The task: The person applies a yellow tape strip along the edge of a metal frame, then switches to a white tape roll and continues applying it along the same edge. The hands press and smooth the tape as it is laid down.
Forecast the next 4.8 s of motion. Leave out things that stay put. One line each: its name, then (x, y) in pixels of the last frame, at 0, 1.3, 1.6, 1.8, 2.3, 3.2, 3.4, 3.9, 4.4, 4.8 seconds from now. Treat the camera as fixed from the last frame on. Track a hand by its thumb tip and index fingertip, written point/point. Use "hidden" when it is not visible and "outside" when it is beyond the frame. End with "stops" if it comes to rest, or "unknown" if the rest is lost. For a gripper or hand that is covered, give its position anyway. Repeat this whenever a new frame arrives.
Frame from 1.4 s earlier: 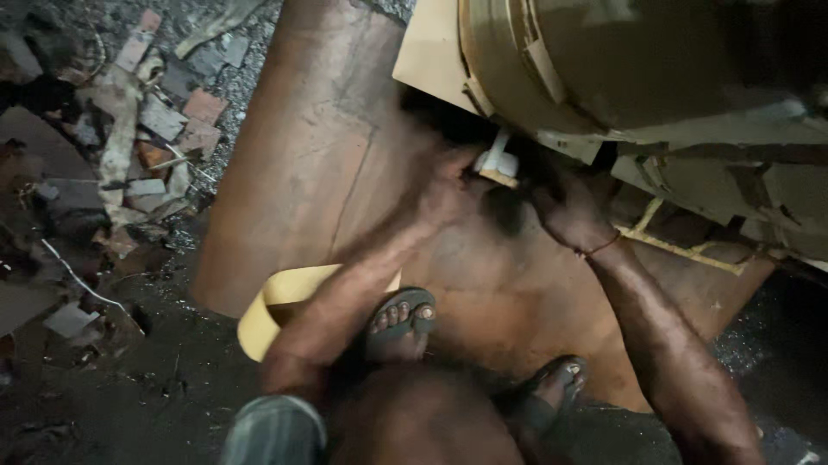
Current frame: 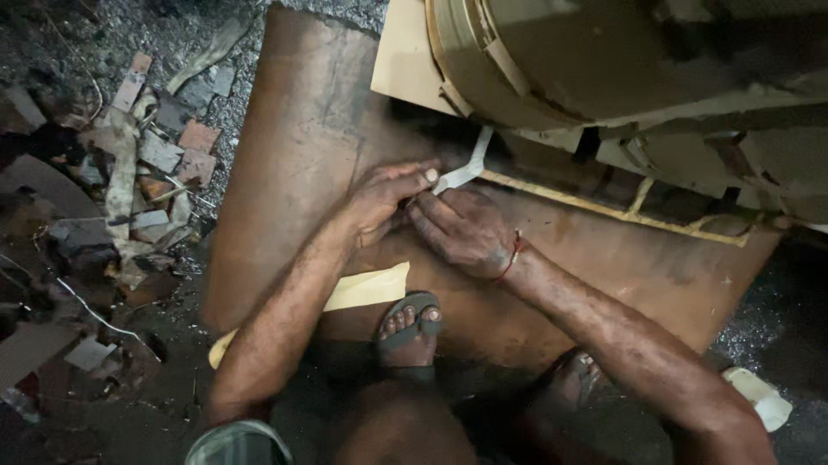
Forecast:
white tape roll: (420, 196) (503, 155) (506, 164) (543, 164) (497, 190) (512, 152) (525, 150) (534, 215) (487, 199) (521, 152)
left hand: (427, 174)/(443, 175) (498, 114)/(519, 122) (494, 117)/(520, 127) (470, 136)/(490, 135) (477, 139)/(492, 130) (495, 141)/(509, 133) (491, 125)/(521, 130) (468, 164)/(494, 156) (470, 188)/(482, 171) (496, 130)/(516, 122)
right hand: (431, 237)/(411, 209) (523, 166)/(517, 137) (527, 173)/(516, 143) (555, 177)/(537, 147) (516, 224)/(501, 211) (547, 174)/(549, 166) (536, 153)/(560, 137) (518, 207)/(537, 189) (509, 233)/(511, 189) (504, 150)/(579, 120)

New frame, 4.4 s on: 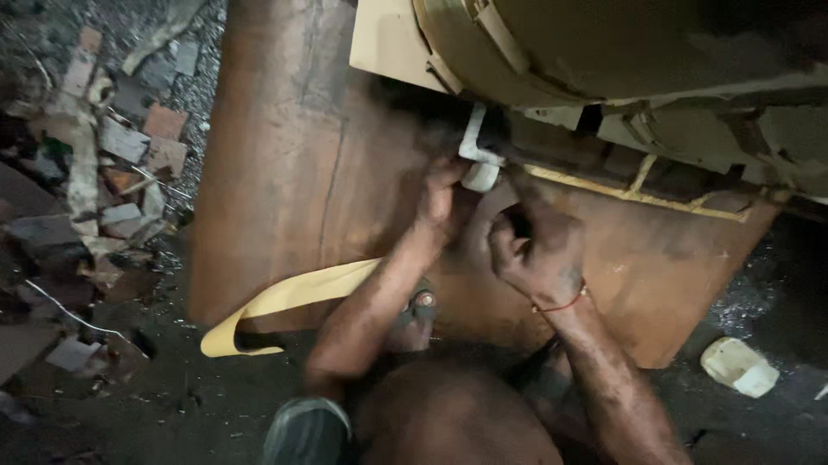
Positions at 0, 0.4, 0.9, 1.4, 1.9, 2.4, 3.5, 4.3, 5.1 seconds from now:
white tape roll: (480, 176) (515, 125) (486, 218) (477, 206) (521, 135) (515, 218) (527, 210) (521, 141) (514, 199)
left hand: (461, 164)/(474, 146) (488, 102)/(510, 92) (476, 187)/(486, 183) (463, 191)/(484, 191) (493, 93)/(519, 84) (474, 179)/(498, 164) (480, 168)/(497, 166) (505, 130)/(520, 121) (496, 193)/(502, 175)
right hand: (503, 214)/(504, 167) (496, 124)/(577, 90) (484, 212)/(495, 190) (474, 234)/(500, 200) (519, 127)/(586, 112) (507, 210)/(522, 183) (509, 193)/(535, 161) (511, 139)/(601, 83) (502, 206)/(524, 174)

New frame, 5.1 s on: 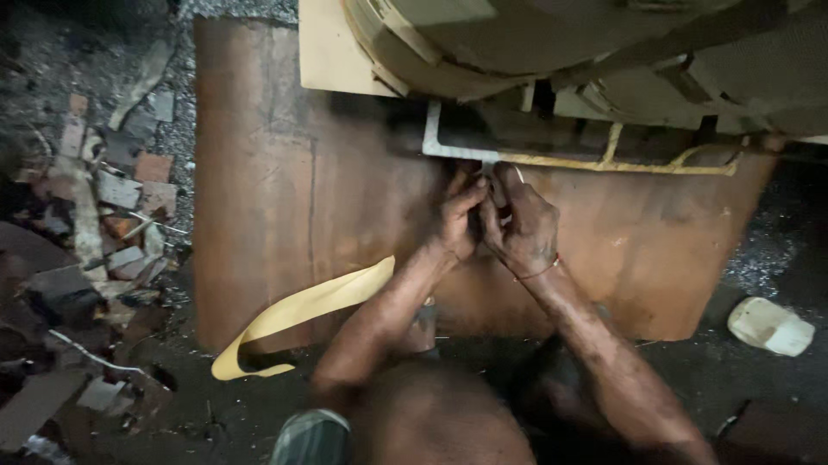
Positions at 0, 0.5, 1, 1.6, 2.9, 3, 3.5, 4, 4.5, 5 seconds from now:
white tape roll: (495, 189) (508, 134) (531, 200) (508, 165) (518, 147) (516, 135) (536, 191) (520, 179) (527, 131) (530, 179)
left hand: (479, 186)/(483, 168) (480, 133)/(490, 117) (468, 155)/(488, 144) (491, 158)/(503, 140) (507, 140)/(518, 117) (509, 130)/(520, 105) (498, 183)/(503, 157) (511, 177)/(517, 157) (521, 103)/(534, 83) (511, 179)/(523, 158)
right hand: (482, 197)/(497, 163) (517, 135)/(541, 102) (523, 190)/(536, 168) (540, 171)/(544, 157) (521, 135)/(544, 115) (506, 136)/(543, 87) (530, 197)/(548, 166) (548, 171)/(558, 148) (516, 127)/(553, 95) (516, 201)/(529, 171)

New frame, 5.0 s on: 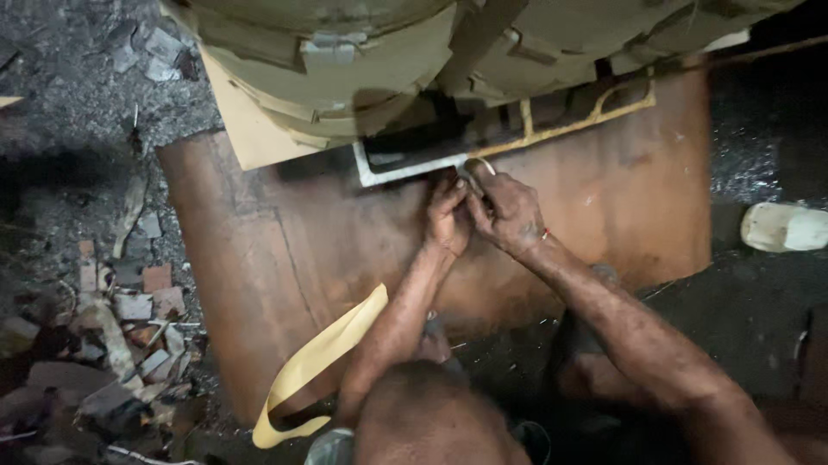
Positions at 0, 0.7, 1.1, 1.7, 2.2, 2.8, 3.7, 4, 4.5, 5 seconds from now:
white tape roll: (476, 176) (455, 137) (461, 180) (477, 185) (478, 179) (473, 116) (495, 132) (485, 115) (511, 159) (496, 116)
left hand: (460, 182)/(466, 160) (430, 124)/(446, 118) (432, 172)/(442, 171) (478, 183)/(463, 170) (470, 179)/(480, 172) (439, 116)/(453, 100) (476, 149)/(479, 130) (467, 112)/(481, 92) (492, 171)/(492, 152) (482, 132)/(491, 114)
right hand: (471, 199)/(470, 169) (465, 155)/(475, 124) (464, 181)/(461, 160) (472, 196)/(464, 169) (490, 206)/(477, 161) (456, 128)/(478, 87) (512, 119)/(505, 103) (477, 127)/(498, 92) (502, 173)/(499, 140) (527, 106)/(527, 83)

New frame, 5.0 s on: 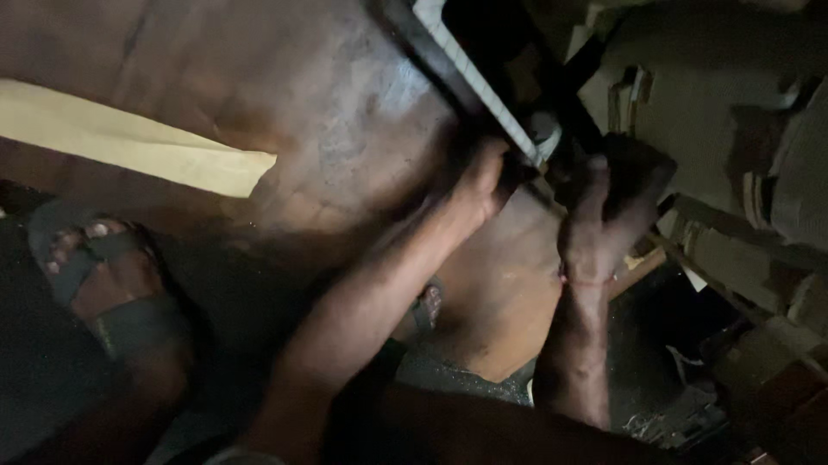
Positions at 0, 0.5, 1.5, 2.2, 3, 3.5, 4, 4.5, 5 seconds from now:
white tape roll: (543, 136) (562, 194) (580, 149) (526, 179) (534, 229) (551, 156) (588, 181) (514, 201) (577, 147)
left hand: (521, 132)/(542, 129) (520, 128)/(549, 127) (553, 117)/(576, 129) (513, 167)/(532, 163) (507, 177)/(529, 163) (534, 150)/(549, 146) (546, 131)/(571, 137) (507, 194)/(516, 184) (553, 135)/(567, 130)
right hand: (601, 167)/(618, 149) (553, 191)/(584, 165) (569, 140)/(642, 131) (575, 213)/(606, 177) (528, 217)/(551, 198) (602, 219)/(623, 178) (585, 173)/(619, 157) (521, 235)/(555, 200) (589, 166)/(618, 163)

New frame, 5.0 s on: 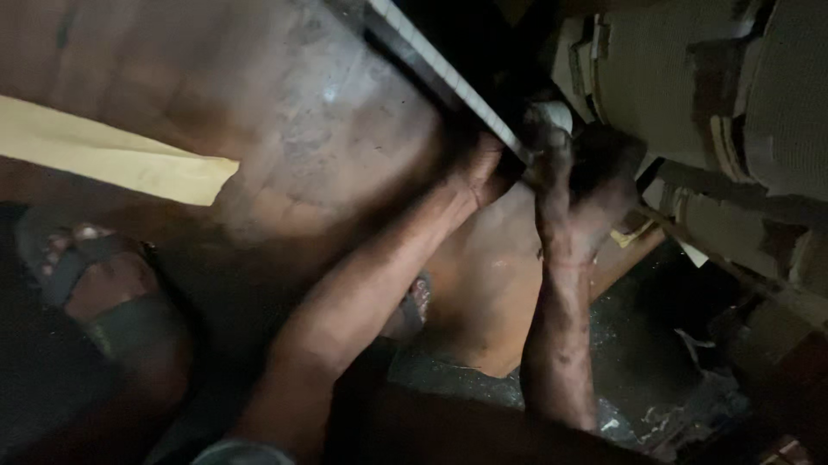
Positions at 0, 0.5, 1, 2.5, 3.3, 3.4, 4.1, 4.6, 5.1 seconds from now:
white tape roll: (550, 121) (576, 181) (492, 203) (536, 225) (519, 156) (522, 153) (521, 139) (543, 146) (564, 164)
left hand: (531, 116)/(546, 110) (487, 119)/(523, 112) (491, 202)/(503, 181) (509, 151)/(517, 131) (495, 132)/(500, 122) (498, 131)/(503, 119) (505, 143)/(516, 137) (524, 136)/(545, 127) (532, 111)/(547, 113)
right hand: (563, 140)/(594, 135) (563, 172)/(599, 148) (479, 208)/(508, 178) (515, 223)/(534, 214) (498, 155)/(521, 131) (494, 160)/(519, 134) (502, 197)/(500, 184) (555, 182)/(583, 149) (562, 190)/(564, 152)

